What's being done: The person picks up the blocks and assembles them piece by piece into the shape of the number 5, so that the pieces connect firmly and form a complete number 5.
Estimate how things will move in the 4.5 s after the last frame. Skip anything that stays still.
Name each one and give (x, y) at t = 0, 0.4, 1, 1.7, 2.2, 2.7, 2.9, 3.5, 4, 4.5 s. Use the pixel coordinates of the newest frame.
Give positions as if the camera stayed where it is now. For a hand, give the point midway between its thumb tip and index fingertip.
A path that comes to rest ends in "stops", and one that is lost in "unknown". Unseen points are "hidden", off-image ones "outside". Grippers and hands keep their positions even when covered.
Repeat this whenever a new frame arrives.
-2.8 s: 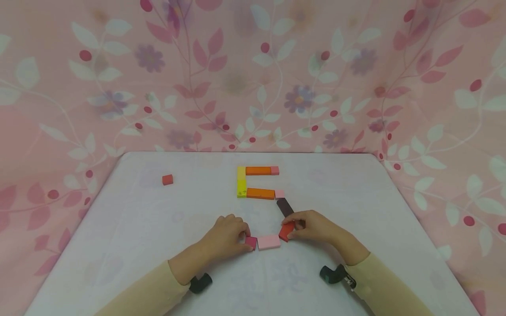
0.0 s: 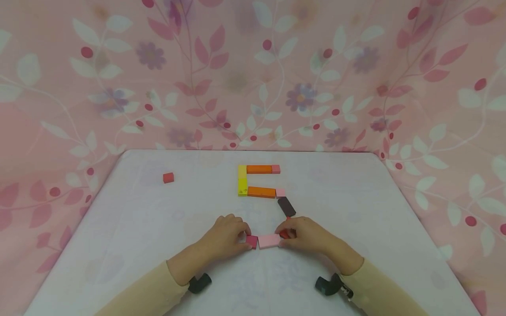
small coral-red square block: (168, 177) (168, 177) (168, 177) (168, 177) (168, 177) (168, 177) (168, 177) (169, 177) (182, 187) (206, 203)
left hand: (249, 244) (248, 244) (243, 235) (202, 195) (175, 177) (165, 174) (165, 176) (166, 177) (180, 186) (203, 203)

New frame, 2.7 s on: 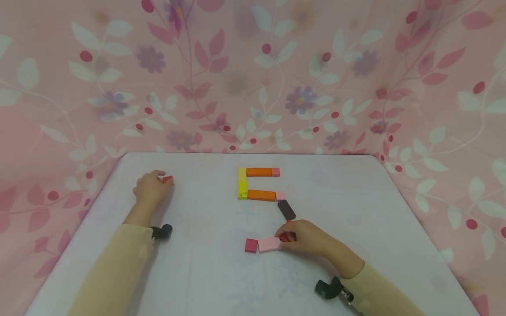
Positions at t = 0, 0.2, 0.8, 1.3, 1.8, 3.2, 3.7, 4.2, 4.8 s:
small coral-red square block: (168, 180) (168, 180) (168, 180) (182, 190) (205, 206) (237, 237) stops
left hand: (164, 177) (164, 178) (166, 180) (180, 189) (203, 206) (237, 241) stops

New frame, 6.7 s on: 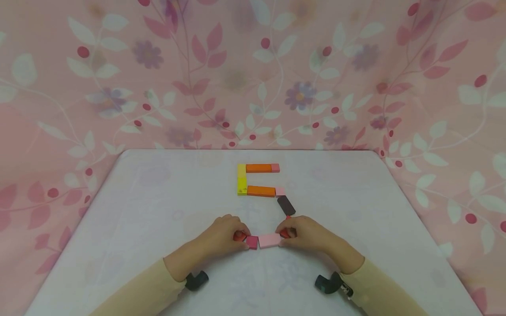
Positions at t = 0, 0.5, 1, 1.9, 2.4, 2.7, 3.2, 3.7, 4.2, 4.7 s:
left hand: (248, 244) (254, 243) (259, 245) stops

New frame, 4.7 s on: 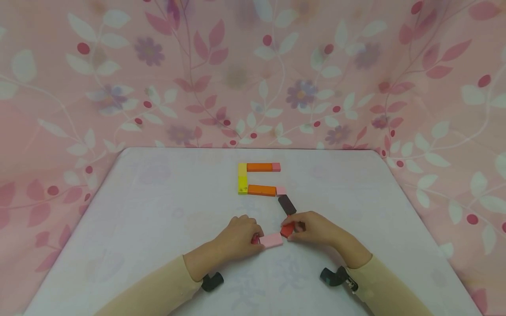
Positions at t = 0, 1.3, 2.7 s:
left hand: (262, 245) (251, 243) (241, 239)

